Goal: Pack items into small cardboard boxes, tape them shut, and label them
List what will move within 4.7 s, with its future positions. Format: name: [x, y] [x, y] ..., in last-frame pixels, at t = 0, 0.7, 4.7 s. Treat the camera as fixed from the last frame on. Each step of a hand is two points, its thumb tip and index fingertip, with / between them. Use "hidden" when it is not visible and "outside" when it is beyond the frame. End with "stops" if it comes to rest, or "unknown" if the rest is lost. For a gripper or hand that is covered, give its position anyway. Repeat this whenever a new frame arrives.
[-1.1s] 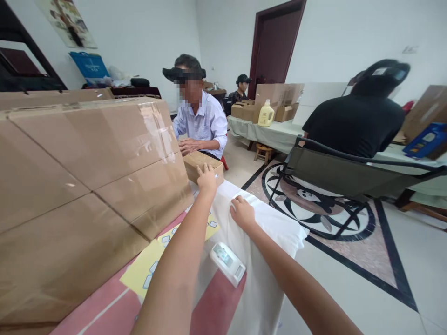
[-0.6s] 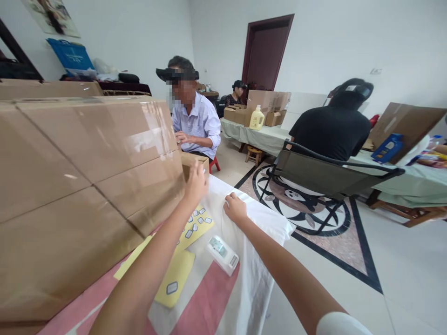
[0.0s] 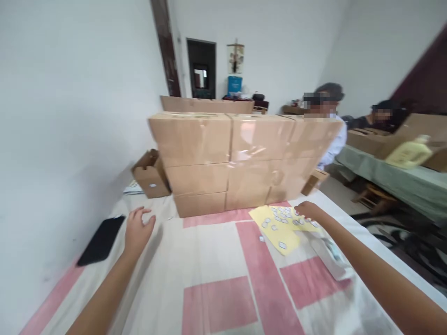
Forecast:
white Super Meal snack pouch: [133, 188] [131, 182] [198, 217]
left hand: [154, 214]/[151, 211] [145, 187]/[139, 185] [192, 233]/[188, 224]
right hand: [294, 207]/[295, 212] [153, 193]/[158, 180] outside

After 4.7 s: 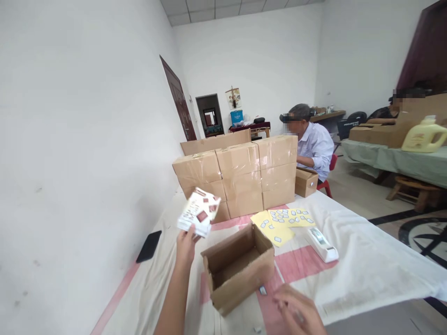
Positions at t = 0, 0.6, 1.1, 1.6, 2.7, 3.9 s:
small brown cardboard box with flaps: [239, 267] [239, 267] [238, 270] hidden [237, 263] [237, 255]
white Super Meal snack pouch: [199, 211] [212, 224] [220, 238] [220, 252] [237, 268] hidden
left hand: [197, 220]/[196, 219] [204, 246]/[205, 235] [212, 265]/[198, 247] unknown
right hand: [277, 302]/[269, 306] [233, 229]/[235, 232] [241, 231]/[239, 236] [238, 238]/[245, 243] [272, 262]/[260, 260] [261, 245]/[250, 238]

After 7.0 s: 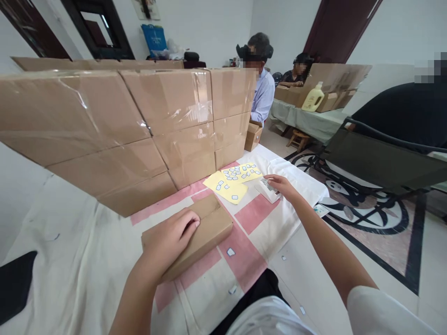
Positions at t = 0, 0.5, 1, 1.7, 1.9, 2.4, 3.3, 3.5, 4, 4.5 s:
right hand: [266, 181]/[264, 179] [266, 182]/[273, 190] [265, 185]/[272, 190] [268, 186]/[276, 190] [268, 186]/[277, 191] [270, 187]/[278, 193] [277, 194]/[284, 200] stops

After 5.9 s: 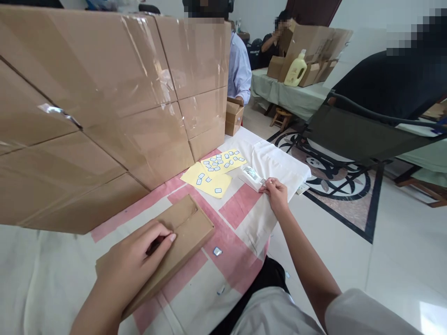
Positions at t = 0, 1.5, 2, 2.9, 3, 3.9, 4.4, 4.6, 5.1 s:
small brown cardboard box with flaps: [161, 251] [157, 247] [155, 247] [154, 246] [154, 245] [154, 247] [152, 246] stops
right hand: [266, 181]/[272, 191] [269, 176]/[271, 186] [263, 181]/[269, 189] [266, 190]/[268, 186] [263, 192]/[267, 183] [260, 182]/[269, 179] stops

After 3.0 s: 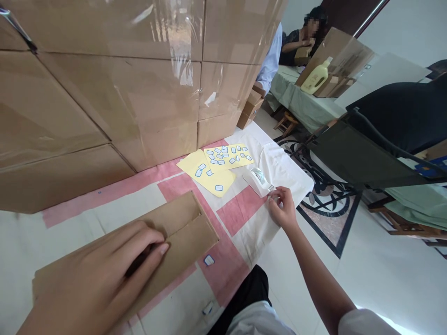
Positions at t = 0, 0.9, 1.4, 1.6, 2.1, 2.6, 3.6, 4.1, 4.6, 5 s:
small brown cardboard box with flaps: [134, 259] [133, 258] [131, 259] [131, 261] [129, 259] [128, 260] [119, 274] [80, 266] [116, 276] [119, 275]
strip of clear tape: hidden [271, 189] [272, 189] [272, 189] [272, 189] [271, 189] [159, 253] [88, 286] outside [38, 316]
left hand: [166, 250]/[163, 249] [160, 253]/[162, 249] [162, 251]/[164, 249] [162, 249]/[163, 249] [161, 245]/[162, 250] [160, 248]/[159, 253] [116, 267]/[124, 269] [65, 289]/[79, 311] unknown
right hand: [269, 200]/[275, 191] [270, 189]/[278, 187] [271, 188]/[278, 187] [271, 188]/[278, 187] [270, 190]/[278, 187] [269, 190]/[278, 188] [186, 241]/[176, 225] unknown

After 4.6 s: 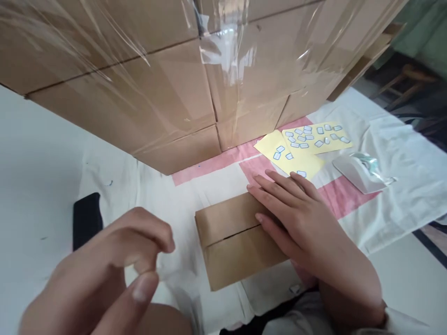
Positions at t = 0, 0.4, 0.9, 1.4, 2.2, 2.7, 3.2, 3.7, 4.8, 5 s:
small brown cardboard box with flaps: [248, 237] [247, 237] [250, 237] [247, 238] [250, 233] [254, 224] [251, 226] [248, 216] [253, 219] [253, 219]
strip of clear tape: [166, 265] [210, 247] [210, 270] [217, 254] [213, 237] [215, 232] [210, 230] [209, 220] [215, 219] [215, 220]
left hand: [146, 256]/[147, 281] [203, 245]/[195, 253] [204, 270]/[195, 274] [209, 251]/[202, 249] [217, 248]/[194, 232] [214, 209]/[194, 218] [217, 218]/[195, 217] [214, 205]/[195, 206] [229, 205]/[205, 204] [227, 202]/[204, 202]
right hand: [263, 214]/[247, 191] [260, 215]/[243, 189] [261, 217]/[245, 190] [261, 217]/[246, 191] [260, 215]/[249, 190] [260, 212]/[252, 189] [278, 224]/[266, 213] [307, 162]/[293, 161] [306, 177]/[296, 175] [306, 177]/[297, 176]

